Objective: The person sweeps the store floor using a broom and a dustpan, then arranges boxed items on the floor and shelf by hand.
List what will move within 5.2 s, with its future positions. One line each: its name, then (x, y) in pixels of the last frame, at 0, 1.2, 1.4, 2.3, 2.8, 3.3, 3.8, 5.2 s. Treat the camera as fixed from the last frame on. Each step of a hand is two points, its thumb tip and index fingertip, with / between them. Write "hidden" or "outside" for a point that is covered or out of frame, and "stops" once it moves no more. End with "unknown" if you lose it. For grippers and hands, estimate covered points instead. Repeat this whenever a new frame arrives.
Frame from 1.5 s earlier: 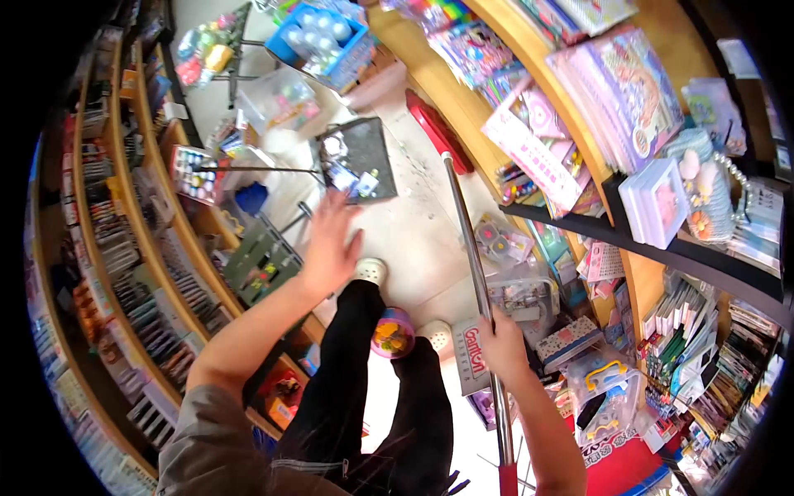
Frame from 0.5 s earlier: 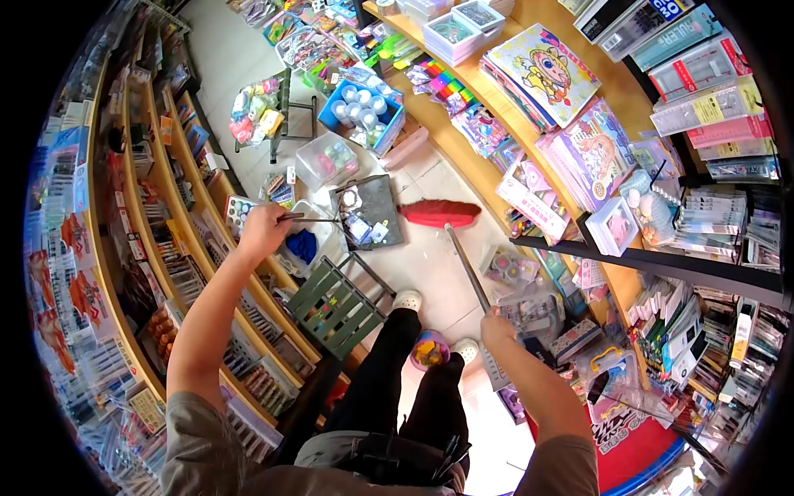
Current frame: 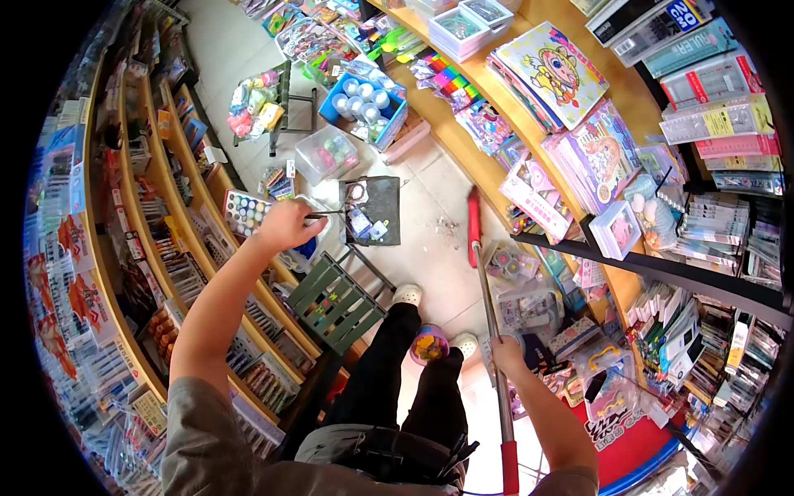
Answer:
red broom with metal handle: (485, 295) (455, 272) (415, 285) (512, 272) (491, 260) (463, 271) (479, 309) (490, 340)
dark long-handled dustpan: (371, 211) (363, 217) (362, 218) (421, 290) (435, 314) (413, 321) (413, 337) (438, 399)
left hand: (320, 222)/(304, 222) (338, 229)/(318, 234) (336, 220)/(317, 228) (378, 337)/(373, 353) (419, 369)/(428, 380) (435, 356)/(439, 363) (437, 367)/(445, 372) (460, 433)/(463, 433)
right hand: (493, 339)/(492, 348) (456, 297)/(458, 307) (421, 312)/(422, 321) (523, 298)/(527, 305) (506, 278)/(508, 280) (494, 304)/(494, 295) (530, 337)/(533, 327) (523, 358)/(522, 350)

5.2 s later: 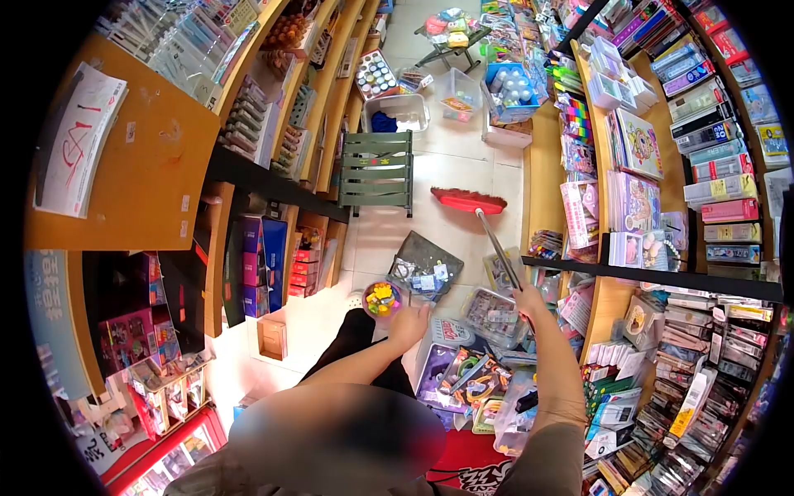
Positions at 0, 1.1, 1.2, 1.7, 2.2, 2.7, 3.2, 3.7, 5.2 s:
red broom with metal handle: (501, 255) (477, 306) (453, 321) (410, 362) (388, 363) (410, 383) (383, 397) (364, 414) (329, 491)
dark long-handled dustpan: (426, 267) (367, 287) (365, 287) (347, 296) (366, 304) (375, 311) (366, 319) (375, 336) (383, 421)
left hand: (428, 305)/(419, 319) (360, 318)/(352, 330) (354, 320)/(347, 331) (334, 319)/(326, 322) (352, 314)/(338, 310) (352, 307)/(342, 303) (346, 302)/(338, 296) (359, 319)/(350, 312) (347, 384)/(326, 378)
right hand: (515, 291)/(516, 288) (476, 329)/(477, 328) (455, 349)/(458, 346) (409, 393)/(408, 396) (391, 372)/(387, 378) (409, 387)/(405, 395) (375, 407)/(371, 410) (355, 425)/(355, 419) outside

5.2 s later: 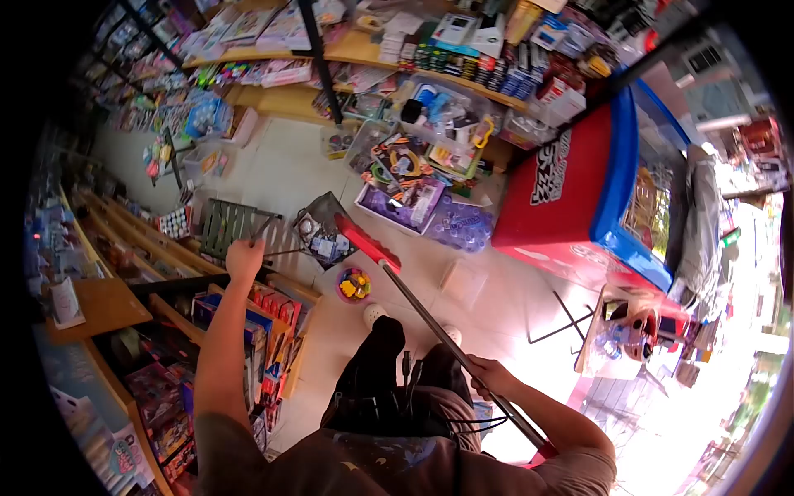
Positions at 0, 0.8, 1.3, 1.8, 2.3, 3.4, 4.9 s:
red broom with metal handle: (437, 330) (566, 410) (548, 455) (535, 490) (552, 494) (614, 469) (665, 405)
dark long-handled dustpan: (328, 231) (426, 304) (491, 332) (528, 376) (556, 416) (624, 408) (615, 393)
left hand: (258, 241)/(252, 258) (394, 347)/(384, 363) (523, 386)/(511, 386) (594, 420)/(589, 414) (621, 445)/(616, 440) (663, 427)/(663, 423) (653, 394)/(650, 394)
right hand: (469, 364)/(462, 364) (572, 441)/(566, 441) (540, 480)/(535, 479) outside outside (610, 473)/(609, 475) (665, 403)/(667, 402)

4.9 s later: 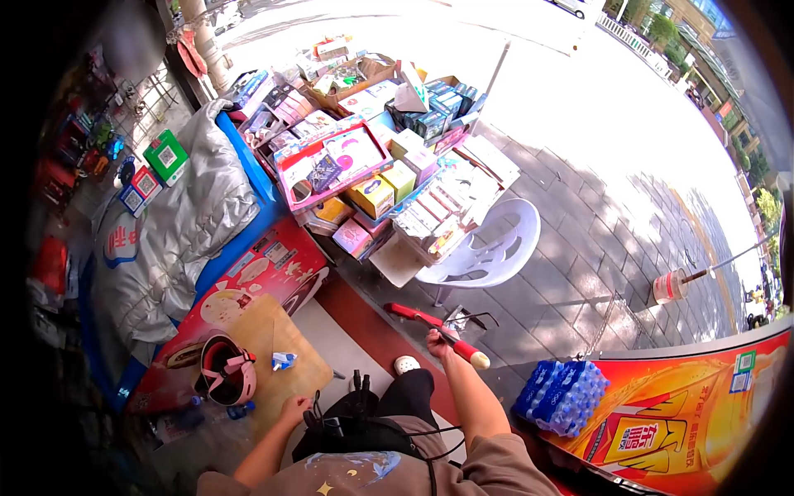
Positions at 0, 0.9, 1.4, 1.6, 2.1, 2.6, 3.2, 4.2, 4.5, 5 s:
red broom with metal handle: (440, 332) (417, 306) (396, 300) (426, 278) (426, 278) hidden hidden hidden hidden hidden
left hand: (311, 402)/(312, 404) (340, 461)/(342, 461) (353, 481)/(357, 482) (343, 491)/(348, 491) outside outside outside outside unknown
right hand: (443, 325)/(434, 325) (424, 297)/(424, 296) (400, 295)/(400, 294) (401, 306)/(402, 307) (344, 432)/(346, 435) (237, 473)/(239, 473) (181, 489)/(182, 488) (120, 468)/(123, 471) (118, 460)/(120, 461) (112, 460)/(114, 461)

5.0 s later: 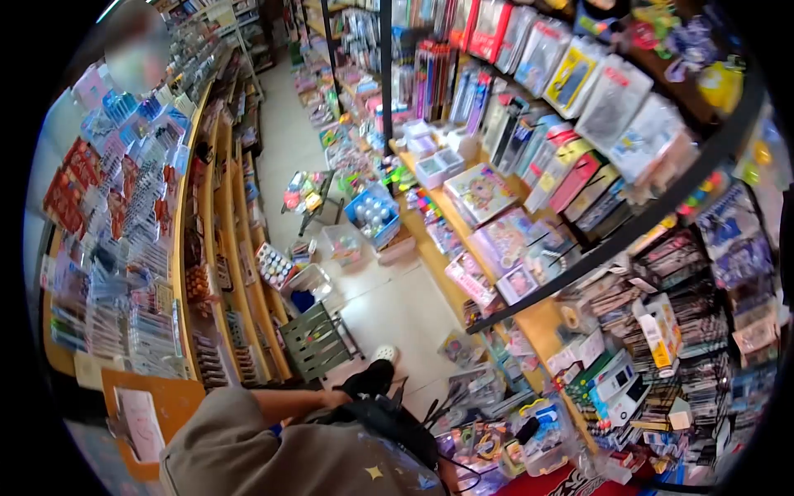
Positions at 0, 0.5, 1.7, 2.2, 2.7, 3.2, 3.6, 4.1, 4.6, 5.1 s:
blue display box of cups: (373, 215) (373, 215) (373, 215) (373, 215) (373, 215) (374, 215) (377, 222) (399, 284) (411, 266) (413, 266)
left hand: (351, 407)/(352, 408) (343, 363)/(341, 367) (355, 252)/(359, 253) (342, 257)/(351, 256) (347, 282)/(349, 280) (370, 314)/(374, 316) (363, 302)/(364, 304) stops
right hand: (438, 453)/(432, 451) (423, 399)/(411, 400) (395, 341)/(400, 335) (391, 336)/(398, 330) (396, 312)/(395, 315) (383, 222)/(388, 229) (387, 232)/(389, 234) (405, 296)/(407, 297) (418, 276)/(420, 278) (422, 275)/(428, 279)

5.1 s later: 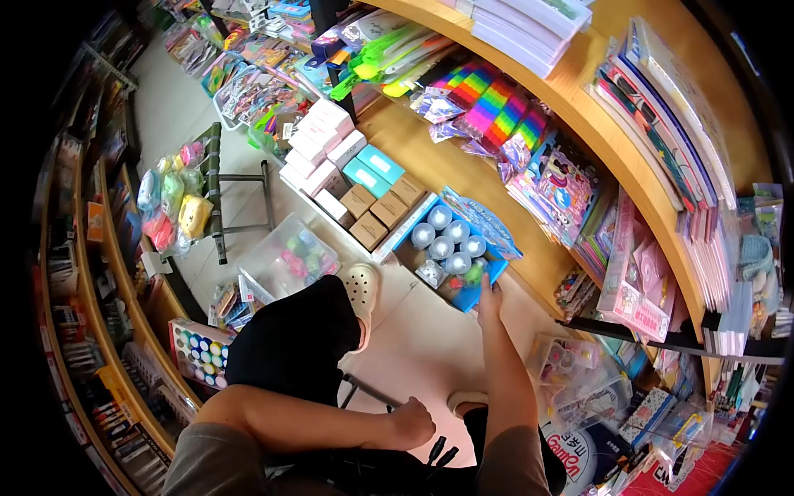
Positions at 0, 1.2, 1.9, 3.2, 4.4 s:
blue display box of cups: (452, 253) (458, 281) (458, 279) stops
left hand: (417, 435)/(418, 428) (416, 411)/(416, 401) (419, 341)/(427, 317) (412, 350)/(415, 341) (428, 338)/(438, 318)
right hand: (486, 274)/(493, 272) (505, 328)/(499, 324) (432, 332)/(446, 325) (481, 329)/(489, 320) (507, 275)/(518, 268)

